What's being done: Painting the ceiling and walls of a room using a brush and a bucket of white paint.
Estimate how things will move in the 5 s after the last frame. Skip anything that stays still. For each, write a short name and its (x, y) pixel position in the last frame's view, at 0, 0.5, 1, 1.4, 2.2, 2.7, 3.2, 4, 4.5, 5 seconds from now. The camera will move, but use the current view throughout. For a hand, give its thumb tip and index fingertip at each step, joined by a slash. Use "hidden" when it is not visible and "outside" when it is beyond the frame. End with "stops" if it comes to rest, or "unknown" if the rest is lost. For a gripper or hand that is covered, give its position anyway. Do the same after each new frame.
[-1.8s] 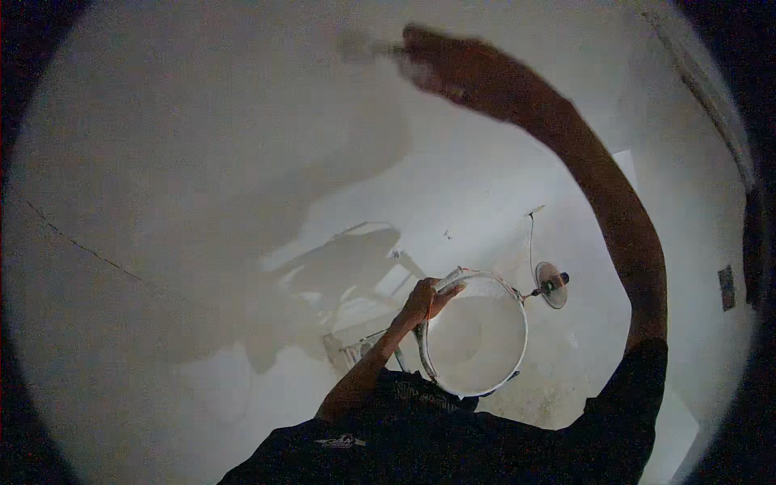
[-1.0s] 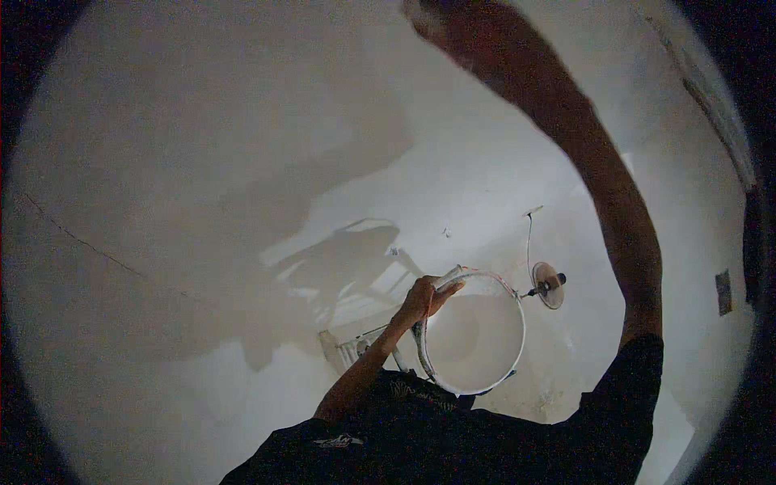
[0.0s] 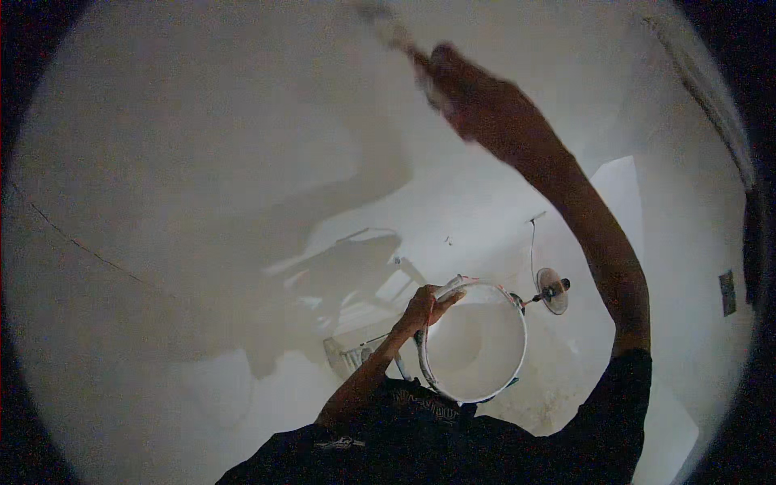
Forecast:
paintbrush: (412, 52) (395, 55) (371, 90) (399, 56) (351, 50) (389, 159) (400, 123) (382, 90) (361, 29) (409, 22)
right hand: (439, 122)/(416, 83) (424, 120)/(398, 77) (408, 139)/(384, 99) (427, 124)/(399, 87) (384, 65)/(360, 28) (422, 170)/(406, 146) (434, 147)/(415, 122) (424, 123)/(390, 88) (410, 105)/(382, 58) (429, 99)/(404, 47)

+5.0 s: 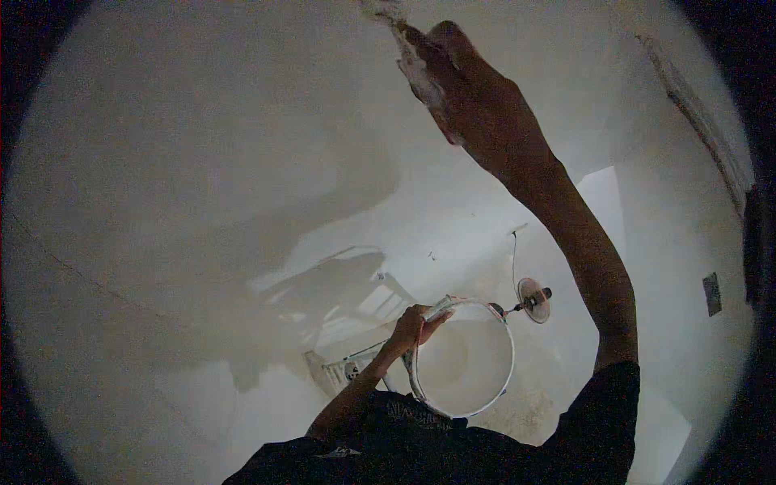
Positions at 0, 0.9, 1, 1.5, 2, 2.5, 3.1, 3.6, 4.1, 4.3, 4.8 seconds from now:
paintbrush: (406, 40) (370, 49) (367, 52) (376, 68) (373, 164) (398, 145) (392, 156) outside (403, 156) (408, 62) (376, 113)
right hand: (422, 122)/(399, 66) (402, 127)/(374, 73) (406, 126)/(380, 76) (394, 111)/(376, 77) (413, 196)/(377, 156) (429, 173)/(403, 140) (417, 179)/(399, 152) outside (443, 180)/(411, 146) (428, 116)/(409, 80) (419, 162)/(391, 124)

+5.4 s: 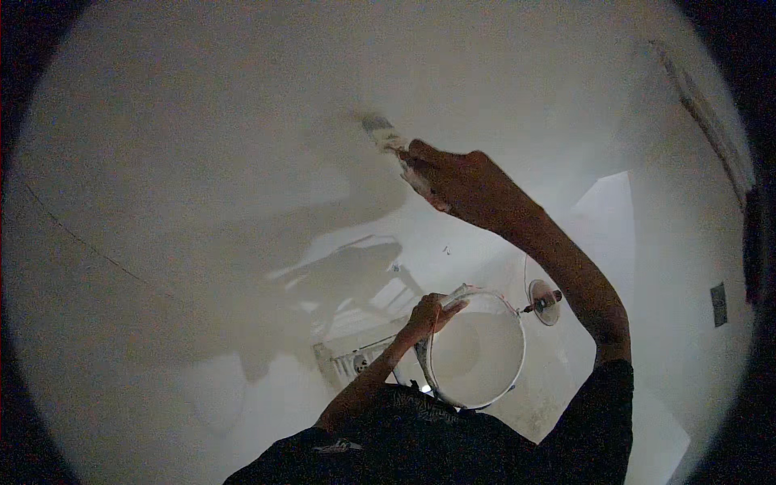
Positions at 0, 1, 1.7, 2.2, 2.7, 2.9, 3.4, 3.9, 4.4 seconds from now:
paintbrush: (401, 155) (491, 26) (455, 38) (427, 80) (414, 45) (415, 181) (415, 160) (390, 172) (418, 182)
right hand: (427, 182)/(404, 144) (441, 31)/outside (449, 70)/(429, 36) (452, 141)/(431, 93) (442, 120)/(426, 82) (443, 212)/(419, 177) (439, 197)/(423, 165) (410, 212)/(392, 175) (440, 213)/(428, 180)

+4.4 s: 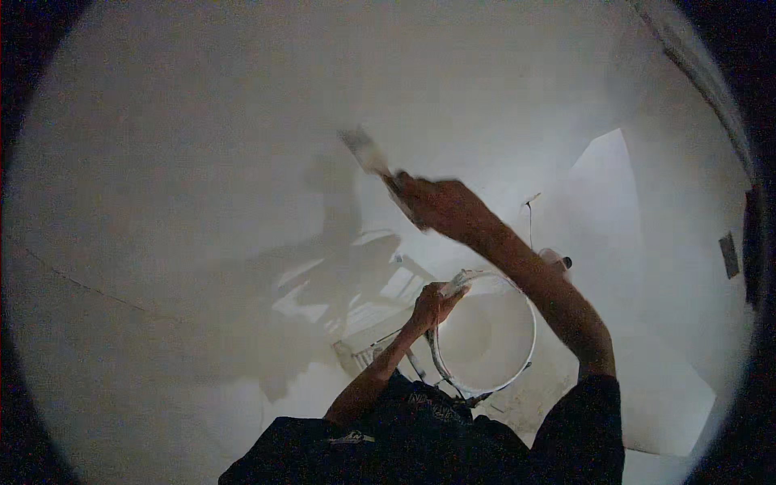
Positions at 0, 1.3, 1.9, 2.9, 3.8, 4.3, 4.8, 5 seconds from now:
paintbrush: (388, 178) (495, 326) (512, 332) (569, 326) (557, 340) (579, 353) (585, 296) (573, 222)
white paint bucket: (484, 333) (489, 337) (484, 337) (492, 340) (487, 340) (479, 338) (495, 360) (494, 350)
left hand: (466, 291)/(457, 290) (460, 304)/(450, 300) (463, 300)/(449, 307) (472, 302)/(455, 302) (466, 298)/(450, 304) (448, 299)/(444, 293) (477, 327)/(472, 311) (465, 317)/(464, 303)
right hand: (417, 207)/(398, 175) (498, 326)/(500, 324) (513, 332)/(513, 332) (582, 329)/(577, 324) (573, 334)/(569, 341) (597, 357)/(590, 359) (594, 300)/(589, 295) (578, 238)/(580, 220)

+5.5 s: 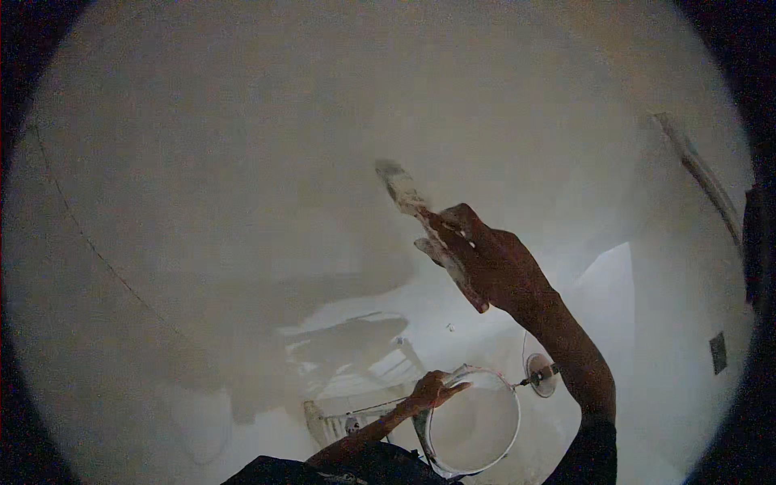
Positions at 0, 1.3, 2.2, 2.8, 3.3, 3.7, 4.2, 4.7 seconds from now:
paintbrush: (426, 218) (367, 130) (401, 227) (360, 217) (357, 107) (342, 142) (345, 258) (373, 240)
right hand: (448, 259)/(442, 221) (378, 157)/(378, 137) (424, 252)/(404, 223) (367, 214)/(349, 174) (368, 170)/(348, 128) (342, 160)/(334, 128) (359, 270)/(331, 245) (394, 251)/(373, 223)

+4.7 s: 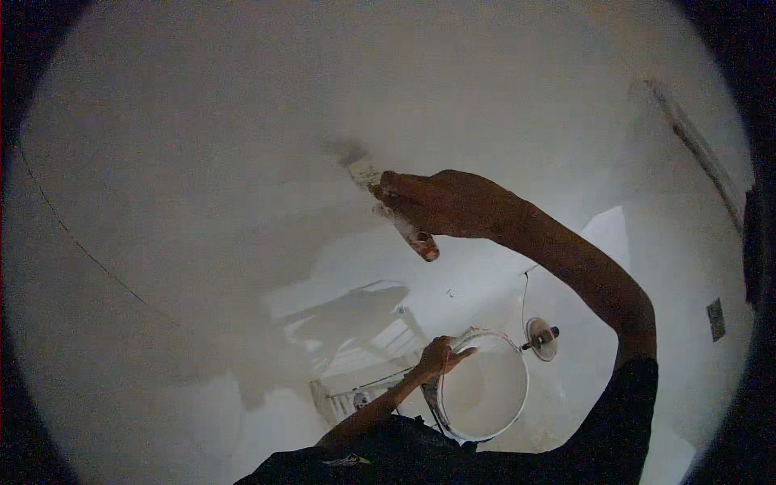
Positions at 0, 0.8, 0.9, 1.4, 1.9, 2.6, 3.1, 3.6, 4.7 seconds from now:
paintbrush: (384, 200) (418, 248) (449, 293) (527, 388) (508, 386) (496, 386) (537, 392) (547, 387) (560, 397)
left hand: (472, 352)/(450, 352) (470, 352)/(455, 347) (465, 351)/(454, 343) (460, 354)/(459, 346) (481, 354)/(478, 347) (480, 355)/(465, 360) (471, 353)/(452, 359) (472, 352)/(458, 353) (475, 358)/(454, 359)
right hand: (407, 210)/(383, 183) (434, 265)/(414, 243) (461, 314)/(447, 291) (541, 388)/(535, 387) (514, 383)/(513, 386) (499, 386)/(499, 386) (554, 395)/(547, 396) (566, 387)/(561, 389) (578, 399)/(574, 397)

